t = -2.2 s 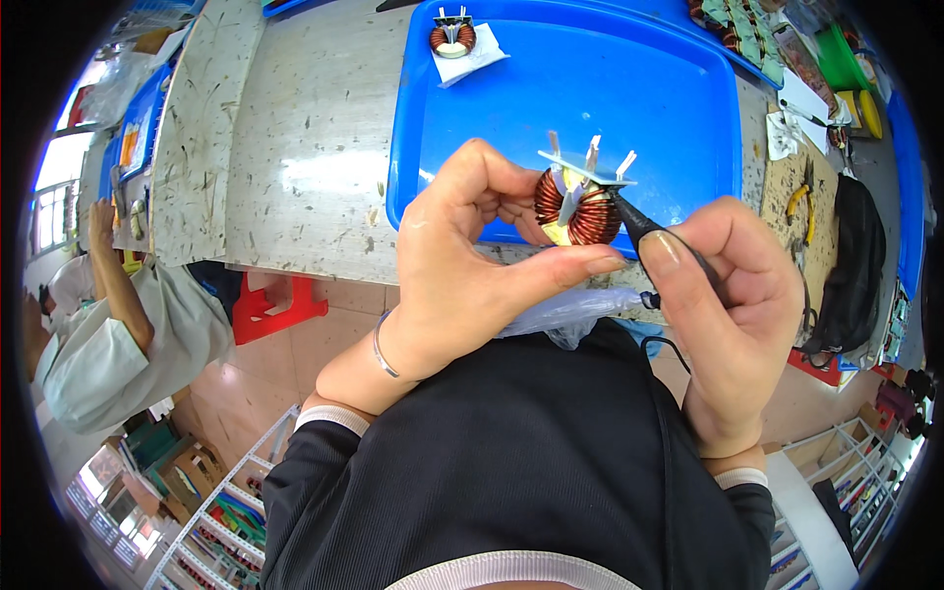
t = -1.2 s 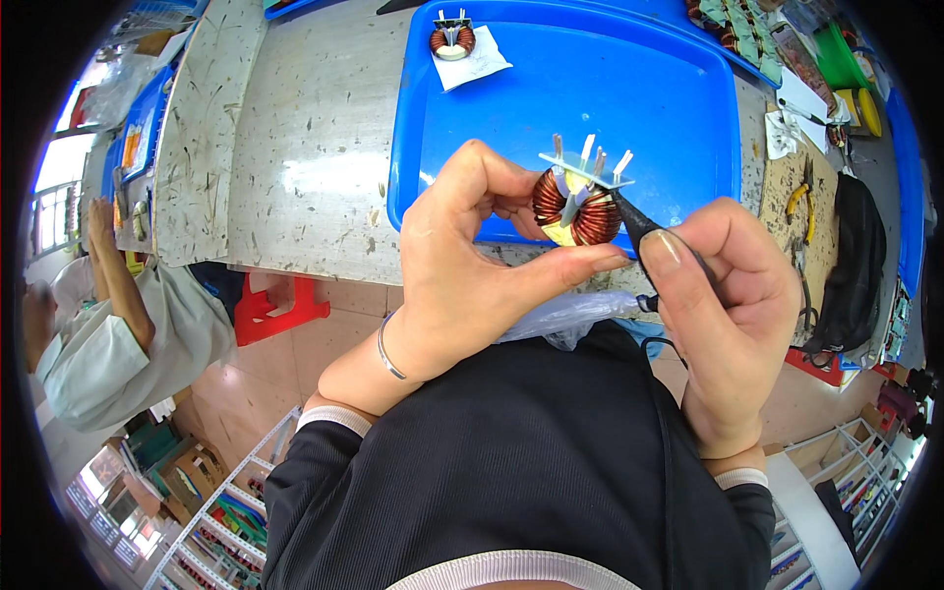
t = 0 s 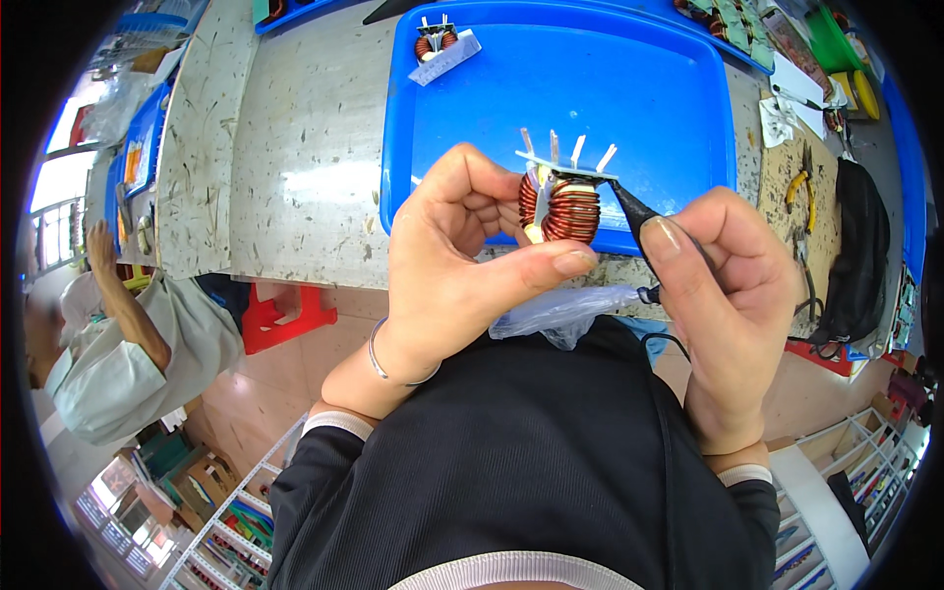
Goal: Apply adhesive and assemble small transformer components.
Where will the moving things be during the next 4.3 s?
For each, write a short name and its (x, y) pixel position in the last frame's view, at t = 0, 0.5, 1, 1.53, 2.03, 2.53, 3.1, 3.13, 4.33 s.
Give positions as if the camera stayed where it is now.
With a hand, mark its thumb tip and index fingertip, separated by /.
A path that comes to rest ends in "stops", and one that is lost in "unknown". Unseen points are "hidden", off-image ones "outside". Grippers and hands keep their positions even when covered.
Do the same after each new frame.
copper-wound toroidal coil with pin board: (559, 202) (572, 199) (575, 201) (580, 204) (586, 211) stops
black adhesive piping bag: (656, 237) (655, 238) (661, 237) (667, 236) (668, 239) (675, 244) stops
left hand: (582, 263)/(518, 197) (559, 230)/(563, 184) (572, 237)/(564, 180) (555, 234)/(585, 203) (535, 219)/(606, 217) (544, 230)/(608, 230) (561, 254)/(604, 214) (561, 256)/(601, 213) (570, 242)/(604, 205)

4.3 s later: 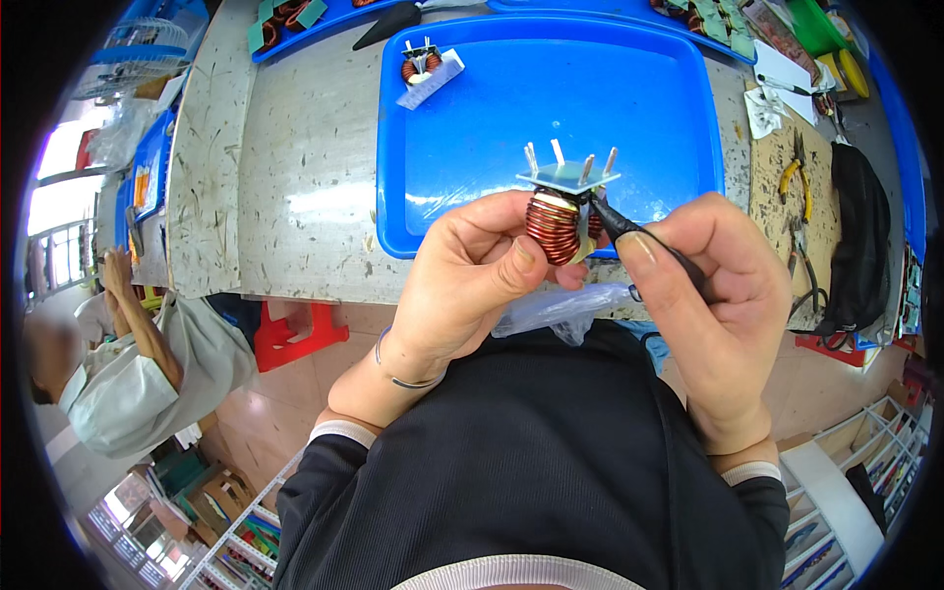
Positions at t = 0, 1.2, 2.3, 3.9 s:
left hand: (537, 249)/(578, 211) (534, 246)/(587, 223) (505, 246)/(582, 215) (514, 248)/(588, 218)

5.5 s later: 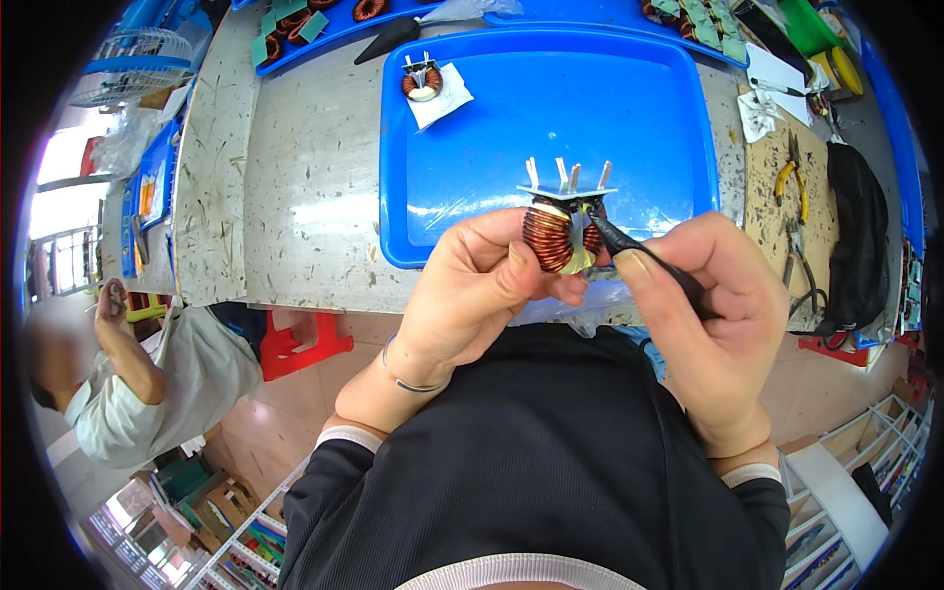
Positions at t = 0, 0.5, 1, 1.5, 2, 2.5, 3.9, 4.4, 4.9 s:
copper-wound toroidal coil with pin board: (563, 230) (568, 230) (586, 236) (617, 250) (573, 234) (555, 214) (562, 223) (558, 225) (555, 229)
black adhesive piping bag: (643, 260) (636, 262) (695, 158) (708, 166) (839, 233) (720, 163) (627, 239) (632, 240) (637, 243)
left hand: (523, 255)/(579, 223) (530, 256)/(582, 224) (507, 214)/(620, 254) (584, 280)/(596, 243) (558, 267)/(589, 212) (545, 245)/(571, 200) (580, 276)/(526, 212) (574, 277)/(521, 218) (573, 280)/(519, 223)
right hand: (634, 268)/(654, 269) (625, 272)/(643, 271) (684, 189)/(675, 152) (658, 218)/(674, 146) (835, 287)/(812, 202) (711, 165)/(697, 158) (614, 232)/(626, 234) (617, 232)/(633, 243) (630, 232)/(642, 246)

